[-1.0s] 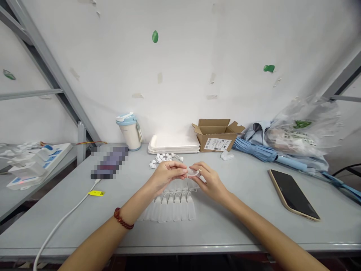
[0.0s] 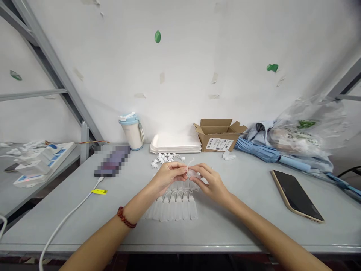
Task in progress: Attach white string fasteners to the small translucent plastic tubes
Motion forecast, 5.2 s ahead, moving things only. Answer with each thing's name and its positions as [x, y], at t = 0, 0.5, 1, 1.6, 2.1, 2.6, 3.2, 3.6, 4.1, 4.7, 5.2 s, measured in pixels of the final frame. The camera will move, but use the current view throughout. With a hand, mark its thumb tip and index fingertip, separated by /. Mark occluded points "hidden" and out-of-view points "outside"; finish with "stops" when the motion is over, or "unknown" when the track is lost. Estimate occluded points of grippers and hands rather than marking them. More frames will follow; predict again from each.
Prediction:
small translucent plastic tube: [193, 174] [194, 172] [194, 172] [193, 174] [195, 178] [204, 212] [201, 210] stops
small white fastener cap: [187, 170] [188, 170] [189, 170] [190, 171] hidden hidden hidden [197, 199] stops
left hand: [189, 169]/[189, 171] [189, 169]/[191, 172] [190, 171]/[194, 172] [191, 170]/[191, 175] [199, 192]/[200, 176] [204, 226]/[202, 210] [206, 221]/[200, 207] [177, 167]/[183, 168] [172, 161]/[180, 162] [171, 160]/[177, 157] [177, 162]/[178, 162]
right hand: [193, 178]/[187, 169] [194, 176]/[189, 169] [194, 176]/[190, 170] [192, 174]/[191, 171] [192, 175]/[198, 177] [209, 209]/[208, 212] [207, 210]/[213, 214] [219, 160]/[216, 162] [239, 159]/[229, 154] [234, 162]/[227, 160] [225, 160]/[222, 159]

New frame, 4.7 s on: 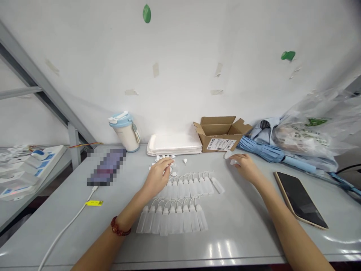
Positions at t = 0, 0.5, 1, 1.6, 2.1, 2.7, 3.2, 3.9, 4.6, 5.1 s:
small translucent plastic tube: [234, 161] [230, 163] [204, 175] [195, 182] [197, 182] [198, 187] [198, 193] [212, 222] [210, 221] [209, 218]
small white fastener cap: [171, 162] [175, 168] [176, 166] [189, 180] [190, 180] [197, 179] [198, 180] hidden hidden hidden
left hand: [169, 166]/[176, 162] [177, 169]/[178, 168] [177, 166]/[177, 165] [189, 179]/[191, 179] [191, 182]/[192, 181] [197, 191]/[201, 180] [200, 200]/[205, 184] [216, 241]/[214, 217] [211, 232]/[209, 219] [211, 226]/[207, 208]
right hand: [236, 163]/[228, 160] [227, 161]/[223, 160] [200, 176]/[198, 173] [194, 187]/[189, 177] [194, 187]/[191, 179] [196, 182]/[195, 179] [198, 183]/[195, 184] [214, 212]/[218, 224] [213, 215]/[220, 223] [219, 200]/[225, 206]

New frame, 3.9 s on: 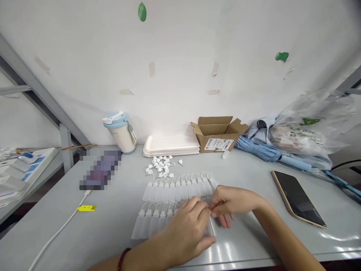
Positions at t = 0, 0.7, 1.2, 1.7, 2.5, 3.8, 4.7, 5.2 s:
small translucent plastic tube: [225, 154] [225, 154] [225, 154] [226, 154] [215, 163] [195, 183] [193, 181] [197, 189]
small white fastener cap: hidden hidden hidden [167, 162] [178, 173] [188, 181] [184, 179] [177, 171]
left hand: [215, 244]/[214, 219] [211, 235]/[208, 222] [210, 228]/[206, 210] [169, 169]/[174, 171] [178, 175]/[184, 173] [188, 183]/[189, 182] [182, 172]/[188, 185] [198, 195]/[200, 180]
right hand: [213, 215]/[218, 227] [212, 217]/[219, 225] [218, 201]/[224, 208] [232, 160]/[224, 151] [215, 163]/[212, 161] [196, 187]/[189, 180] [195, 185]/[189, 176] [197, 180]/[189, 176]

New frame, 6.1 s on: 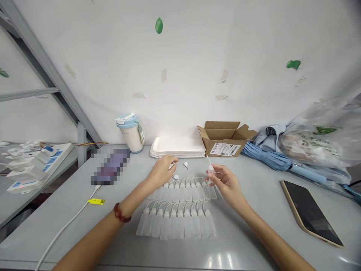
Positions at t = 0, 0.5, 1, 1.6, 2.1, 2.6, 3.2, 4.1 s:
small translucent plastic tube: [212, 174] [212, 171] [198, 171] [195, 179] [196, 180] [195, 180] [195, 182] [198, 183]
small white fastener cap: [186, 164] [185, 161] [185, 166] [189, 177] [190, 179] [189, 178] [189, 180] [190, 181]
left hand: [176, 165]/[180, 163] [180, 166]/[184, 170] [186, 165]/[187, 167] [189, 175]/[191, 179] [191, 178]/[191, 181] [191, 180]/[191, 177] [192, 181]/[193, 182] [192, 182]/[194, 186]
right hand: [210, 174]/[209, 168] [210, 173]/[209, 168] [195, 173]/[193, 165] [197, 185]/[191, 175] [197, 185]/[192, 178] [197, 184]/[193, 177] [198, 184]/[191, 179] [197, 186]/[194, 180]

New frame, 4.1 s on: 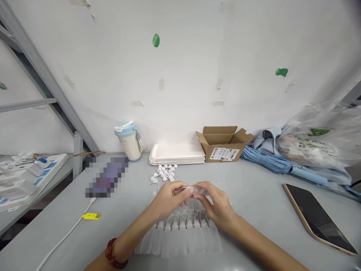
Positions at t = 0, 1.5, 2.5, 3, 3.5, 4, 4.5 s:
small translucent plastic tube: [199, 191] [199, 188] [197, 190] [198, 191] [206, 170] [211, 165] [211, 166]
small white fastener cap: [190, 190] [190, 189] [189, 191] [191, 194] [201, 169] [206, 163] [205, 166]
left hand: [193, 190]/[195, 195] [192, 188]/[193, 198] [190, 186]/[191, 202] [194, 198]/[193, 203] [164, 167]/[164, 170] [175, 184]/[181, 186] [177, 185]/[182, 186]
right hand: [198, 194]/[194, 188] [201, 186]/[198, 187] [202, 189]/[197, 190] [201, 184]/[201, 196] [213, 169]/[209, 170] [215, 167]/[214, 162] [216, 168]/[211, 163]

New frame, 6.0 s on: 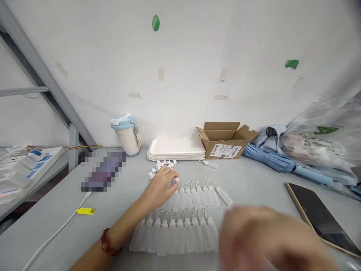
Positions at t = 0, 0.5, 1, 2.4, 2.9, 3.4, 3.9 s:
small translucent plastic tube: hidden hidden hidden [197, 184] [194, 187] [197, 195] [197, 191]
small white fastener cap: [177, 179] [176, 179] [176, 179] [186, 182] [187, 183] [192, 190] [191, 191]
left hand: [175, 181]/[180, 180] [176, 180]/[180, 180] [176, 180]/[180, 179] [186, 182]/[190, 180] [188, 182]/[191, 183] [190, 189]/[194, 192] [192, 187]/[191, 192]

